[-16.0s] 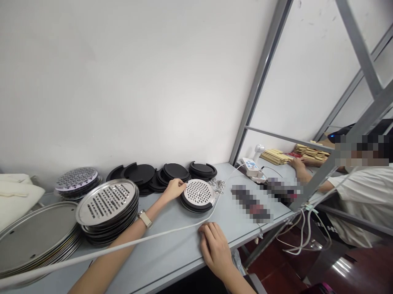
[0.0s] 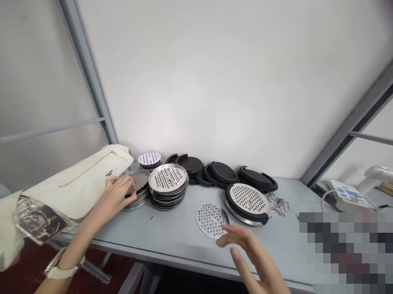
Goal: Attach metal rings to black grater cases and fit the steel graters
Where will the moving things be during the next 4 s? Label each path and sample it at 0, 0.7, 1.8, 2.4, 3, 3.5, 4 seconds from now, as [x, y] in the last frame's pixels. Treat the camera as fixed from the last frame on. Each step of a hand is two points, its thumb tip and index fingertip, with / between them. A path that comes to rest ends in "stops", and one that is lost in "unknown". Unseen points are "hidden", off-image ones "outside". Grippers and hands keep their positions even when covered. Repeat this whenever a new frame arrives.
perforated steel grater disc: [212, 220] [212, 220] [214, 218] [223, 234] [250, 254] [227, 266] [209, 225]
round rimmed metal plate: [133, 181] [117, 175] [180, 235] [181, 236] [205, 228] stops
left hand: [135, 191]/[133, 192] [111, 190]/[119, 183] [169, 245]/[173, 236] [163, 229]/[159, 222] [185, 223]/[181, 210] [187, 221]/[189, 215] [187, 223]/[190, 224]
right hand: [234, 247]/[226, 228] [226, 235]/[220, 231] [224, 228]/[223, 230] [242, 246]/[238, 246] [268, 269]/[268, 271] [251, 275]/[249, 278] [225, 231]/[222, 234]

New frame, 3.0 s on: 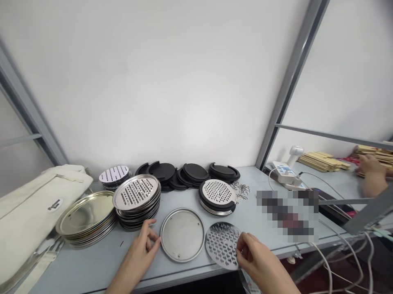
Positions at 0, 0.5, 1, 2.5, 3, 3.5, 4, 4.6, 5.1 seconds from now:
perforated steel grater disc: [225, 245] [204, 266] [186, 230] [185, 232] [184, 233] [185, 233] [185, 233] [182, 233] [189, 230]
left hand: [161, 237]/[156, 223] [164, 234]/[165, 226] [163, 236]/[167, 236] [165, 235]/[168, 235] [165, 235]/[168, 235] [165, 235]/[167, 237] [166, 235]/[168, 237] [174, 256]/[172, 246] [182, 282]/[185, 235]
right hand: [240, 252]/[240, 254] [225, 265]/[224, 269] [201, 231]/[198, 235] [202, 224]/[196, 223] [202, 225]/[195, 225] [206, 222]/[201, 222] [203, 225]/[200, 227] [197, 217]/[193, 220] [202, 211]/[198, 208]

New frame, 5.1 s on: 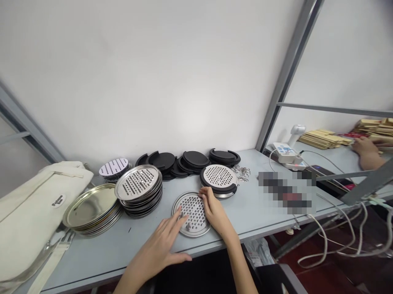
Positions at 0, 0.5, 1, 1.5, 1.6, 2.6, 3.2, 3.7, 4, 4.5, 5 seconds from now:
perforated steel grater disc: [192, 214] [195, 219] [195, 221] [194, 221] [194, 221] [194, 222] [194, 223] [194, 223] [194, 224] [193, 221] [194, 220]
round rimmed metal plate: [192, 215] [194, 219] [194, 221] [193, 220] [193, 220] [193, 221] [194, 223] [194, 223] [194, 224] [193, 221] [193, 220]
left hand: [189, 259]/[189, 219] [200, 255]/[195, 201] [199, 249]/[195, 202] [200, 248]/[196, 204] [200, 248]/[196, 204] [200, 249]/[195, 204] [200, 254]/[195, 209] [201, 255]/[197, 212] [201, 256]/[197, 211] [203, 251]/[196, 209] [202, 250]/[196, 207]
right hand: [204, 195]/[200, 193] [204, 195]/[200, 192] [204, 196]/[201, 191] [205, 197]/[201, 193] [205, 197]/[200, 192] [203, 202]/[197, 197] [202, 203]/[196, 197] [202, 204]/[196, 197] [201, 204]/[195, 198] [203, 202]/[197, 199] [208, 199]/[203, 197]

